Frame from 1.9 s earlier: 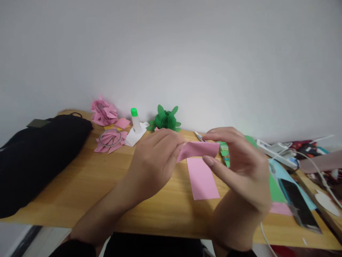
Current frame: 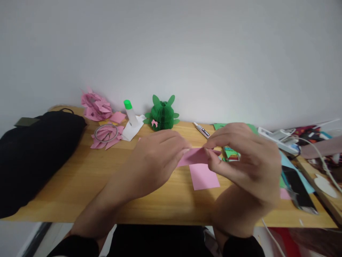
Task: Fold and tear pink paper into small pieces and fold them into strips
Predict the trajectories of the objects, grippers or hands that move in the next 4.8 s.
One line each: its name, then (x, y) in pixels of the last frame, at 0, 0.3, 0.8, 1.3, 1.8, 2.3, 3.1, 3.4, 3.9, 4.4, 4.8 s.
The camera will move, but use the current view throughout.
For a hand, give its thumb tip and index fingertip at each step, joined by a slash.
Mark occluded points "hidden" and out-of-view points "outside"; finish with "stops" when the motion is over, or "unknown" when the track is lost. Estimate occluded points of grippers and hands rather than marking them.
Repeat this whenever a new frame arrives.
pink paper sheet: (194, 156) (194, 155) (192, 154) (192, 147) (194, 145) (210, 121) (186, 125) (191, 129) (185, 136) (177, 174) (178, 175)
left hand: (185, 148)/(188, 156) (183, 148)/(188, 154) (183, 146)/(187, 151) (183, 146)/(188, 151) (175, 144)/(183, 151) (162, 123)/(168, 126) (175, 133)/(176, 132) (172, 128)/(174, 131) (177, 131)/(176, 141) (162, 168)/(169, 162) (166, 170)/(172, 162)
right hand: (209, 148)/(211, 156) (219, 146)/(219, 153) (202, 148)/(200, 147) (197, 145)/(200, 149) (211, 146)/(213, 151) (235, 124)/(238, 126) (206, 126)/(205, 117) (201, 128)/(197, 120) (178, 177)/(177, 125) (180, 166)/(181, 165) (187, 160)/(193, 167)

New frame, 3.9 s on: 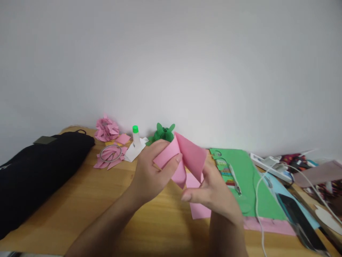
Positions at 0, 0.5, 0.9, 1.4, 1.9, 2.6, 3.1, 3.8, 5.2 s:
pink paper sheet: (183, 158) (175, 199) (177, 201) (180, 202) (186, 204) (196, 190) (182, 142) (189, 166) (190, 168)
left hand: (178, 155)/(176, 162) (161, 192)/(167, 186) (165, 194)/(170, 186) (166, 193)/(170, 186) (165, 193)/(170, 186) (183, 172)/(187, 180) (175, 147)/(173, 145) (179, 158)/(180, 156) (187, 163)/(191, 169)
right hand: (177, 191)/(177, 150) (179, 190)/(179, 190) (185, 184)/(192, 192) (187, 191)/(190, 201) (187, 197)/(190, 197) (203, 182)/(206, 189) (196, 160)/(195, 148) (197, 158)/(199, 143) (208, 158)/(200, 151)

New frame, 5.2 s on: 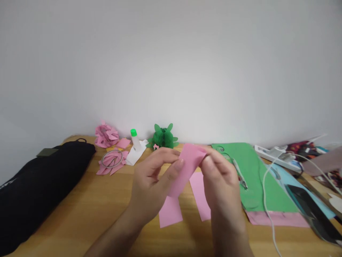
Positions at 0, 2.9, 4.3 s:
pink paper sheet: (185, 168) (185, 185) (185, 192)
left hand: (181, 162)/(186, 168) (183, 166)/(185, 175) (180, 165)/(180, 167)

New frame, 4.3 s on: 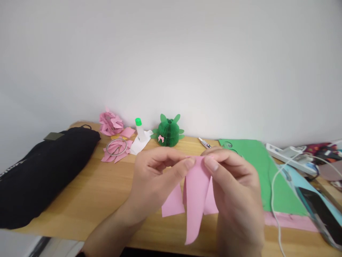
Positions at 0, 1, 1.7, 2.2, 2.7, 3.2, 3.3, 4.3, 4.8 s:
pink paper sheet: (197, 191) (195, 166) (188, 164) (188, 162) (184, 158) (190, 164) (188, 164) (188, 165) (191, 160)
left hand: (192, 161)/(192, 163) (189, 150)/(196, 153) (180, 147)/(183, 150) (178, 145)/(182, 146) (172, 142)/(178, 144) (179, 147)/(184, 151) (178, 145)/(183, 149) (173, 144)/(179, 147) (172, 142)/(176, 146)
right hand: (208, 161)/(210, 166) (197, 160)/(194, 158) (192, 158)/(191, 157) (189, 159)/(187, 162) (193, 156)/(185, 161) (183, 160)/(183, 160) (183, 159)/(183, 160) (189, 160)/(189, 158) (201, 156)/(201, 158)

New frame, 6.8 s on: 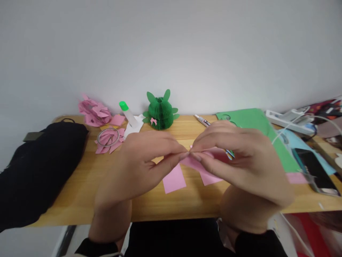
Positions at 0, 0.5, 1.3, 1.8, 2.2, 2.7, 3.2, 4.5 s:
pink paper sheet: hidden hidden hidden (139, 174) (141, 159) (140, 153) stops
pink paper square: (173, 178) (173, 178) (173, 178) (173, 178) (173, 178) (173, 178) (168, 165) (176, 135)
left hand: (187, 152)/(187, 161) (179, 147)/(183, 156) (174, 145)/(174, 151) (154, 139)/(158, 130) (151, 138)/(150, 133) (159, 160)/(158, 155) (171, 164)/(169, 157) (156, 122)/(168, 138)
right hand: (196, 152)/(196, 161) (205, 148)/(207, 159) (202, 149)/(198, 152) (152, 157)/(160, 164) (141, 159)/(143, 156) (163, 158)/(164, 151) (168, 162)/(169, 159) (199, 128)/(196, 142)

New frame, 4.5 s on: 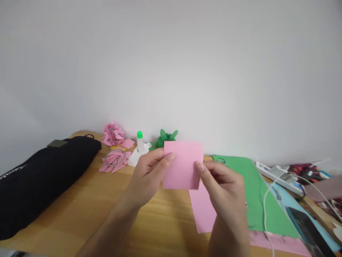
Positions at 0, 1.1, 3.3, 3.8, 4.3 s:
pink paper square: (183, 165) (179, 157) (186, 191) stops
left hand: (171, 155)/(176, 167) (182, 160)/(187, 169) (186, 168)/(191, 176) stops
right hand: (197, 164)/(194, 173) (180, 180)/(182, 155) unknown

